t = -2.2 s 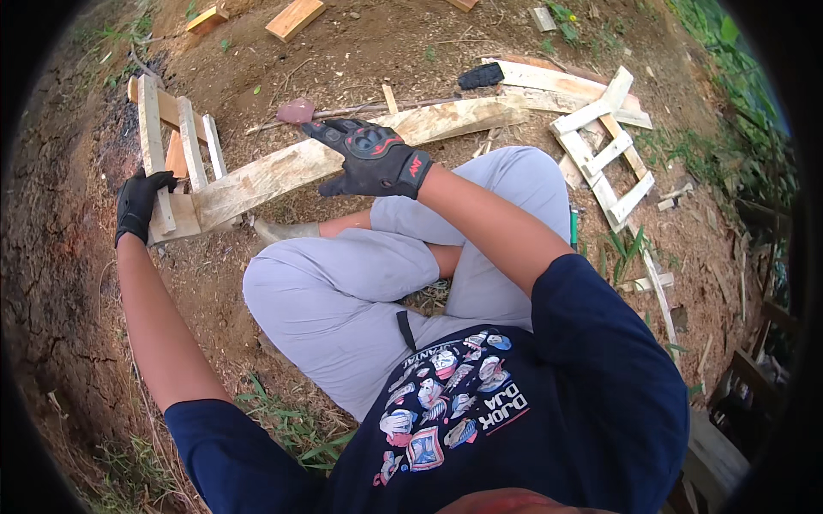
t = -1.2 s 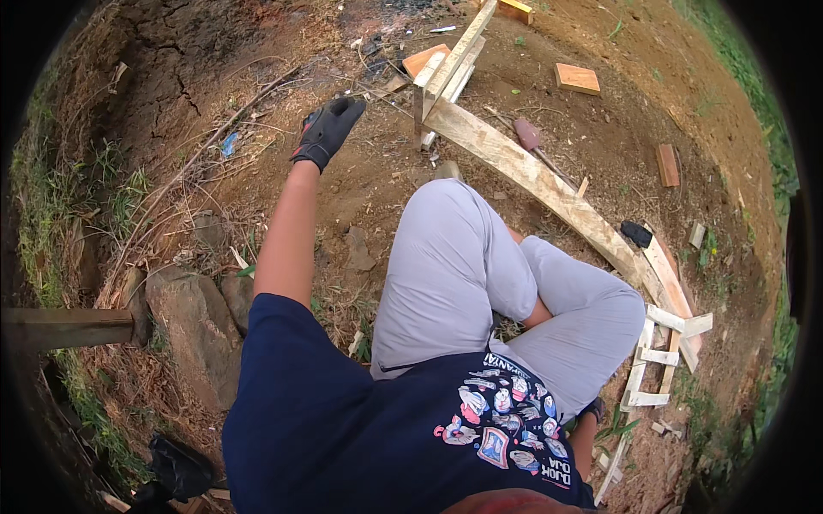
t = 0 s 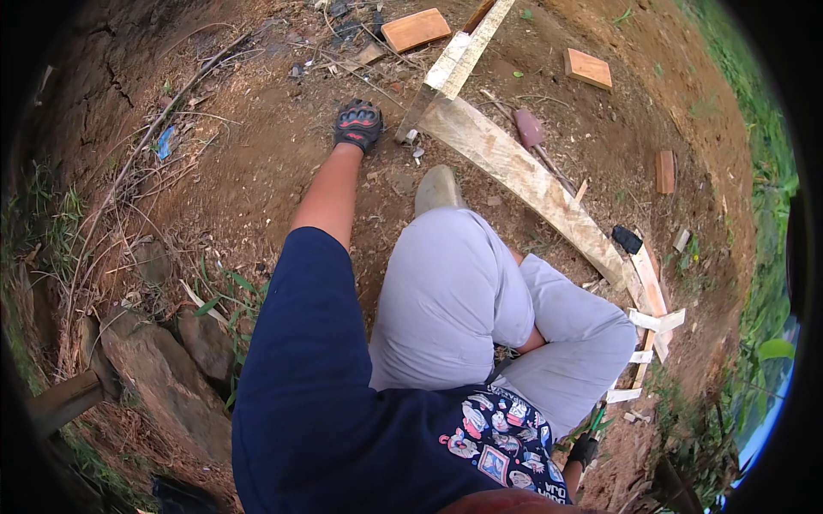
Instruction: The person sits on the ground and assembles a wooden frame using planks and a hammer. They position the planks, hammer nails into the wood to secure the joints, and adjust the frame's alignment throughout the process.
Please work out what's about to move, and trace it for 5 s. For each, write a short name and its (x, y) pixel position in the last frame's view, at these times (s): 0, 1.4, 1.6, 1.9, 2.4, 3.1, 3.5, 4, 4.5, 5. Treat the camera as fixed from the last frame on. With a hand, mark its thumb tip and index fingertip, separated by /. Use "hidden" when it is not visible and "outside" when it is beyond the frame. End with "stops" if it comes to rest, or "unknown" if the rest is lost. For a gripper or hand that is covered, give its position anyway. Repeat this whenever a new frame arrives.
green-handled claw hammer: (597, 421) (588, 415) (586, 417) (592, 409) (604, 394) (606, 394) (610, 394) (629, 396) (618, 344) (603, 357)
left hand: (377, 115)/(370, 116) (357, 130)/(352, 129) (360, 129)/(353, 128) (362, 126)/(355, 123) (330, 145)/(322, 139) (326, 168)/(316, 154) (327, 150)/(318, 139) (318, 141)/(315, 131) (554, 382)/(578, 361) (544, 402)/(571, 383)
right hand: (586, 432)/(588, 440) (575, 426)/(578, 433) (573, 427)/(576, 434) (578, 427)/(576, 436) (592, 404)/(591, 411) (595, 409)/(599, 412) (599, 408)/(597, 414) (616, 408)/(614, 412) (584, 380)/(588, 376) (558, 395)/(569, 387)

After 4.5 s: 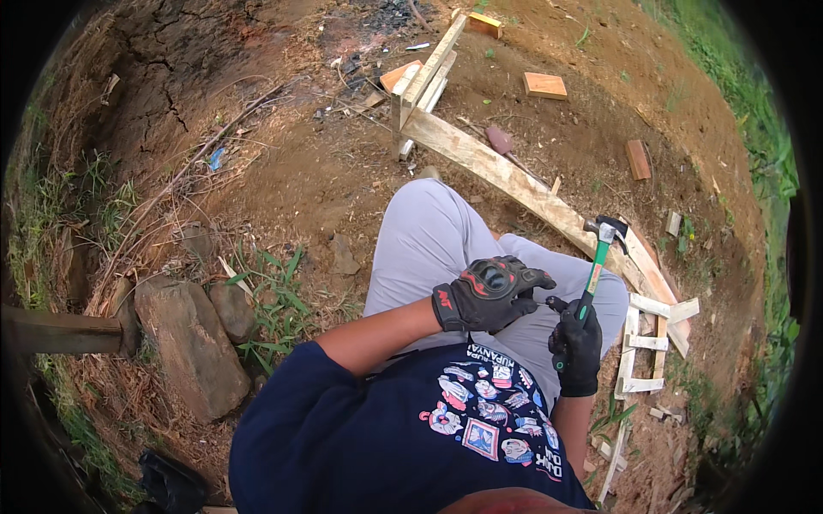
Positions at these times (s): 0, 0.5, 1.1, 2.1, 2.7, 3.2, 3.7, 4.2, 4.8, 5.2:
green-handled claw hammer: (594, 276) (578, 285) (612, 294) (603, 274) (548, 163) (514, 120) (530, 168) (513, 169) (530, 153) (520, 136)
small metal nail: hidden hidden hidden hidden hidden (482, 151) (423, 168) hidden hidden hidden
left hand: (529, 303)/(547, 278) (528, 330)/(549, 307) (536, 244)/(514, 230) (557, 290)/(562, 269) (527, 195)/(528, 187) (480, 161)/(481, 150) (429, 176)/(429, 161) (488, 170)/(488, 160) (523, 190)/(521, 176) (507, 166)/(495, 148)
right hand: (568, 314)/(572, 312) (540, 323)/(552, 317) (571, 318)/(582, 315) (583, 294)/(587, 290) (536, 190)/(537, 195) (504, 145)/(504, 152) (526, 196)/(530, 196) (511, 195)/(510, 195) (527, 185)/(519, 180) (512, 161)/(510, 168)

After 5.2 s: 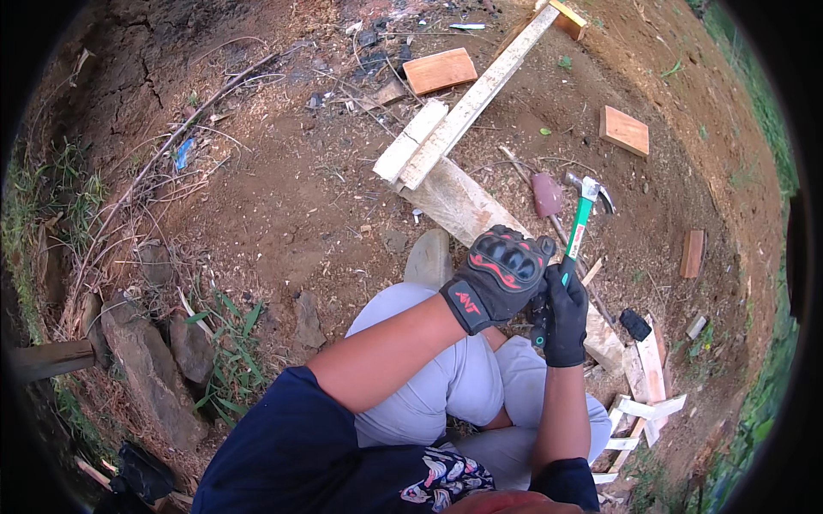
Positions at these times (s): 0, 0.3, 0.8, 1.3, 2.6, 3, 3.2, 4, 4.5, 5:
long wooden plank: (512, 234) (512, 234) (512, 234) (539, 275) (534, 268) (541, 281) (543, 299) (550, 282) (561, 407) (603, 357)
green-handled claw hammer: (577, 231) (537, 128) (514, 127) (503, 116) (505, 117) (606, 332) (614, 397) (595, 432) (674, 412) (718, 386)
left hand: (541, 280)/(536, 247) (481, 245)/(447, 193) (474, 248)/(438, 196) (450, 221)/(444, 220) (454, 214)/(453, 218) (450, 195)/(448, 204) (447, 215)/(442, 216) (414, 140)/(416, 136) (466, 331)/(494, 308) (484, 184)/(499, 164)
right hand: (552, 267)/(546, 273) (504, 165)/(502, 175) (479, 156)/(480, 167) (471, 149)/(470, 156) (478, 150)/(476, 155) (572, 344)/(568, 350) (578, 403)/(576, 407) (561, 437)/(558, 439) (602, 429)/(596, 429) (672, 399)/(667, 396)

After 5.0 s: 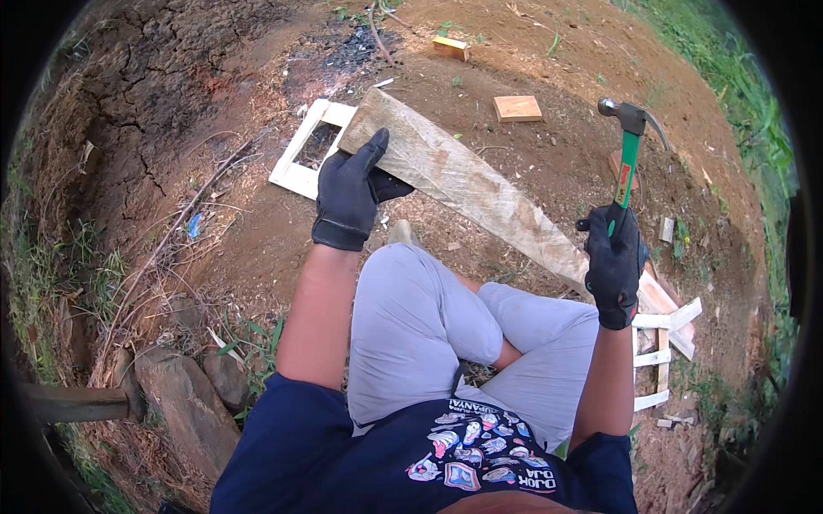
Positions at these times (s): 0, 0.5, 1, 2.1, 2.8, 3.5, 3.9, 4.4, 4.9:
long wooden plank: (482, 190) (508, 222) (576, 254) (555, 248) stops
green-handled claw hammer: (624, 182) (673, 370) (662, 258) (486, 189) (466, 192) (469, 189) (470, 192) (474, 192) (476, 189)
left hand: (371, 137)/(383, 135) (362, 180)/(373, 176) (486, 229)/(487, 234) (523, 318)/(524, 311) (458, 211)/(459, 205) (477, 219)/(473, 213) (469, 214)/(465, 218) (473, 216)/(471, 214) (471, 212)/(469, 210)
right hand: (593, 215)/(592, 219) (647, 375)/(643, 378) (627, 284)/(623, 291) (483, 211)/(490, 215) (476, 211)/(482, 214) (477, 214)/(483, 219) (473, 215)/(478, 217) (470, 214)/(480, 219) (478, 213)/(481, 213)

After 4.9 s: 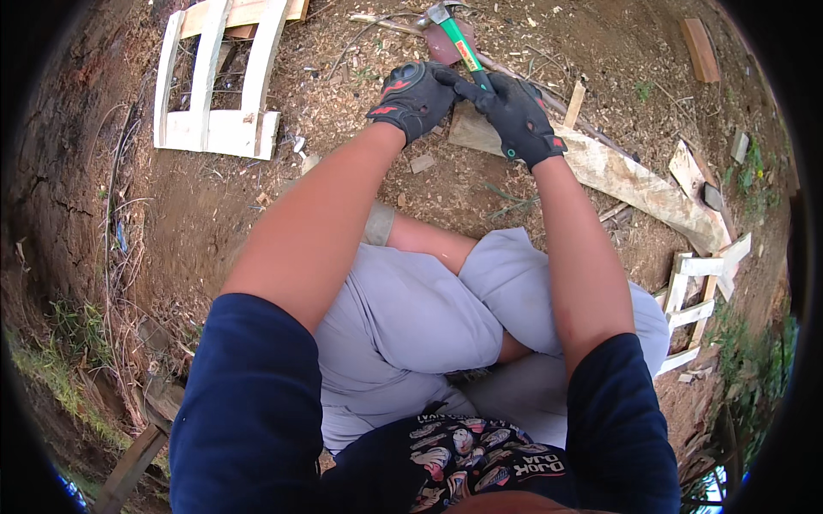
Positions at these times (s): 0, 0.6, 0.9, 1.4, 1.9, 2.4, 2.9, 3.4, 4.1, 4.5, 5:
green-handled claw hammer: (463, 49) (500, 37) (493, 39) (487, 34) (521, 122) (513, 110) (524, 103) (512, 117) (513, 124) (516, 111) (539, 97)
left hand: (457, 91)/(455, 86) (456, 90)/(451, 86) (457, 89)/(452, 85) (462, 99)/(456, 94) (471, 98)/(464, 89) (468, 102)/(462, 95) (470, 104)/(464, 98) (473, 104)/(467, 98) (471, 106)/(464, 100) (466, 104)/(463, 100) (472, 112)/(466, 101)
right hand: (470, 94)/(477, 88) (484, 66)/(500, 87) (480, 71)/(491, 85) (479, 67)/(493, 76) (543, 167)/(554, 161) (536, 161)/(545, 157) (540, 159)/(544, 152) (544, 160)/(548, 160) (544, 171)/(547, 165) (540, 161)/(545, 153) (550, 154)/(553, 149)

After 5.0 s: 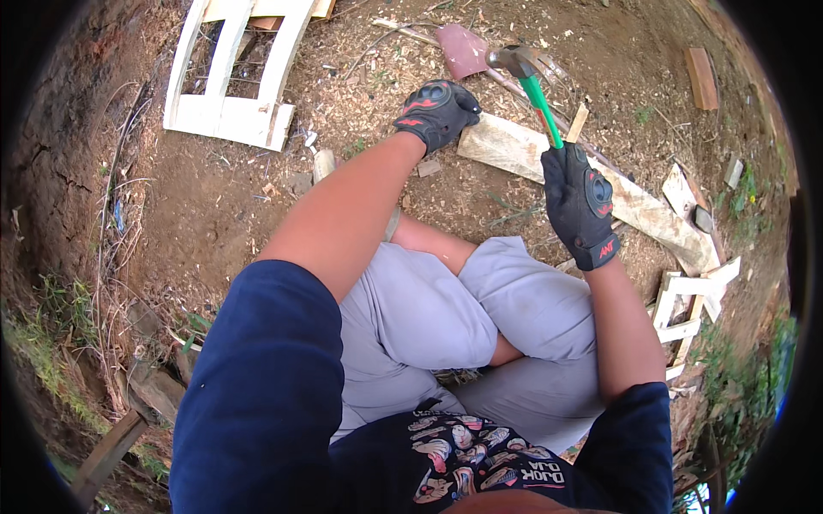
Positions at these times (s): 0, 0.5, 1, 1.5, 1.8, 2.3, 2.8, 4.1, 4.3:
green-handled claw hammer: (544, 112) (561, 92) (523, 118) (522, 132) (523, 135) (563, 130) (533, 135) (547, 136) (534, 123)
left hand: (477, 122)/(472, 111) (522, 196)/(505, 158) (538, 176)/(552, 146) (540, 178)/(557, 147) (540, 175)/(556, 148) (540, 180)/(557, 148) stops
right hand: (550, 166)/(552, 162) (570, 147)/(572, 145) (543, 169)/(546, 154) (542, 177)/(543, 166) (542, 181)/(544, 169) (556, 175)/(557, 162) (545, 174)/(546, 165) (548, 178)/(546, 163) (545, 169)/(548, 157)

